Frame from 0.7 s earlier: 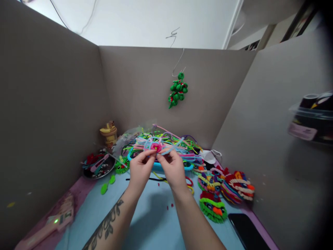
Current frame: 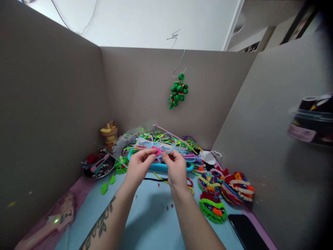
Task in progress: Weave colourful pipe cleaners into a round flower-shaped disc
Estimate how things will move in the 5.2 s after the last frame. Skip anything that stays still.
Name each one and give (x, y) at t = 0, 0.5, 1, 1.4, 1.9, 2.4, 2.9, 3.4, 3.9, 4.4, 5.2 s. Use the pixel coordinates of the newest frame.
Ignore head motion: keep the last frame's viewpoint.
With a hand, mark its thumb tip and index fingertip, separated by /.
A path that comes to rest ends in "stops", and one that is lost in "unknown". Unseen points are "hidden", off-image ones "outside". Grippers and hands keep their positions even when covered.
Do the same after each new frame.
pink and light blue pipe cleaner flower disc: (157, 151) (157, 151) (163, 149) (160, 148) (152, 145) (149, 144) (152, 146) (153, 146) (153, 146) (151, 145) (156, 147)
left hand: (157, 154)/(157, 151) (158, 157)/(159, 154) (154, 155)/(155, 148) (158, 158)/(160, 149) (152, 153)/(151, 148) (149, 151)/(147, 146) (152, 153)/(152, 149) (153, 152)/(151, 148) (154, 152)/(152, 147) (154, 152)/(151, 147) (156, 155)/(154, 151)
right hand: (162, 152)/(164, 156) (163, 152)/(164, 155) (170, 149)/(166, 154) (167, 151)/(163, 156) (170, 150)/(170, 146) (170, 152)/(167, 150) (170, 154)/(168, 151) (160, 155)/(164, 147) (155, 158)/(167, 143) (157, 161)/(157, 161) (162, 156)/(163, 153)

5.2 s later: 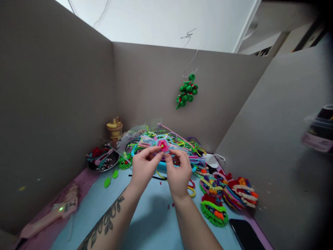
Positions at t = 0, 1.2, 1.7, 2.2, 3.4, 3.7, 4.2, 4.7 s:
pink and light blue pipe cleaner flower disc: (163, 145) (161, 144) (161, 147) (166, 154) (169, 147) (171, 147) (166, 147) (162, 144)
left hand: (163, 153)/(161, 149) (162, 150)/(161, 147) (163, 152)/(160, 150) (167, 159)/(165, 156) (163, 157)/(160, 143) (166, 156)/(163, 154) (164, 154)/(159, 152) (162, 151)/(154, 149)
right hand: (169, 154)/(169, 152) (166, 155)/(167, 149) (163, 158)/(162, 159) (173, 151)/(173, 152) (173, 149)/(173, 157) (174, 149)/(172, 156) (169, 150)/(168, 156) (174, 150)/(171, 154)

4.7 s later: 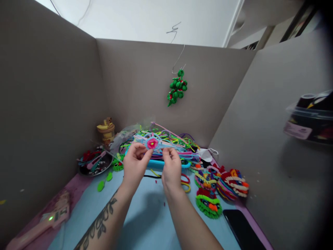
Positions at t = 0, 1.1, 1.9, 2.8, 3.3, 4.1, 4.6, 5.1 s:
pink and light blue pipe cleaner flower disc: (152, 143) (154, 145) (153, 144) (154, 148) (152, 149) (152, 150) (149, 144) (159, 143)
left hand: (153, 151)/(145, 149) (154, 152)/(149, 151) (156, 157)/(157, 143) (159, 158)/(153, 143) (158, 156)/(152, 140) (153, 154)/(154, 145) (148, 153)/(150, 140) (155, 153)/(150, 137)
right hand: (165, 148)/(163, 152) (166, 149)/(165, 151) (164, 148)/(165, 152) (159, 153)/(161, 157) (160, 153)/(155, 153) (156, 160)/(152, 161) (147, 169)/(140, 169) (163, 151)/(162, 152)

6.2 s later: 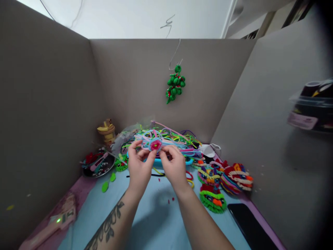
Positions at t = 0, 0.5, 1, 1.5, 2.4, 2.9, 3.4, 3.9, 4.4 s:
pink and light blue pipe cleaner flower disc: (155, 144) (156, 144) (157, 145) (159, 146) (152, 143) (152, 143) (159, 150) (163, 152) (161, 148)
left hand: (156, 151)/(143, 142) (157, 152)/(145, 143) (157, 153)/(144, 146) (158, 152)/(146, 145) (154, 148)/(145, 138) (154, 148)/(145, 138) (161, 154)/(150, 139) (168, 160)/(155, 141) (154, 151)/(150, 141)
right hand: (162, 151)/(160, 153) (161, 151)/(159, 154) (163, 150)/(161, 151) (163, 151)/(163, 156) (154, 163)/(147, 160) (151, 162)/(146, 164) (170, 149)/(171, 152) (171, 145)/(172, 147) (167, 148)/(168, 152)

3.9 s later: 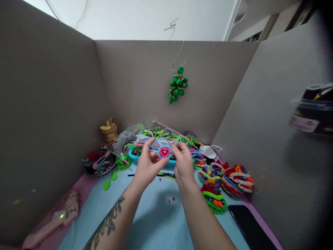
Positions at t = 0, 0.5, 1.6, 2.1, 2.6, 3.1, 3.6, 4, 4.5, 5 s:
pink and light blue pipe cleaner flower disc: (164, 151) (163, 147) (154, 147) (154, 148) (154, 147) (154, 148) (155, 148) (155, 148) (154, 148) (159, 152)
left hand: (169, 159)/(157, 140) (156, 149)/(152, 140) (158, 150)/(155, 140) (159, 150)/(155, 141) (159, 150)/(155, 141) (159, 150)/(155, 141) (160, 150)/(156, 141) (160, 151)/(156, 141) (159, 150)/(155, 140) (165, 156)/(163, 147)
right hand: (173, 145)/(173, 146) (168, 147)/(169, 151) (163, 153)/(161, 155) (164, 153)/(161, 156) (162, 154)/(160, 157) (162, 155)/(160, 159) (162, 155)/(160, 159) (162, 156)/(159, 160) (162, 155)/(160, 156) (165, 152)/(166, 152)

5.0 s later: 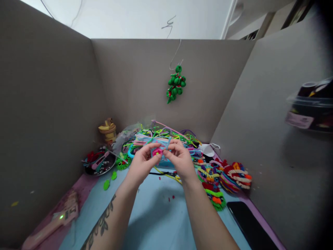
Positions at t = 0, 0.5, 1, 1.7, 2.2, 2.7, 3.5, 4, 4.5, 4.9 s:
pink and light blue pipe cleaner flower disc: (158, 151) (161, 150) (162, 143) (152, 140) (155, 142) (159, 143) stops
left hand: (164, 155)/(162, 146) (163, 154)/(160, 140) (164, 154)/(160, 144) (153, 147)/(151, 142) (156, 149)/(154, 144) stops
right hand: (164, 151)/(165, 151) (167, 147)/(168, 151) (168, 144)/(169, 148) (169, 147)/(167, 146) (163, 149)/(161, 146) (163, 147)/(161, 149) (166, 153)/(164, 153) (163, 152)/(163, 152) (158, 154)/(162, 150) (164, 150)/(164, 149)

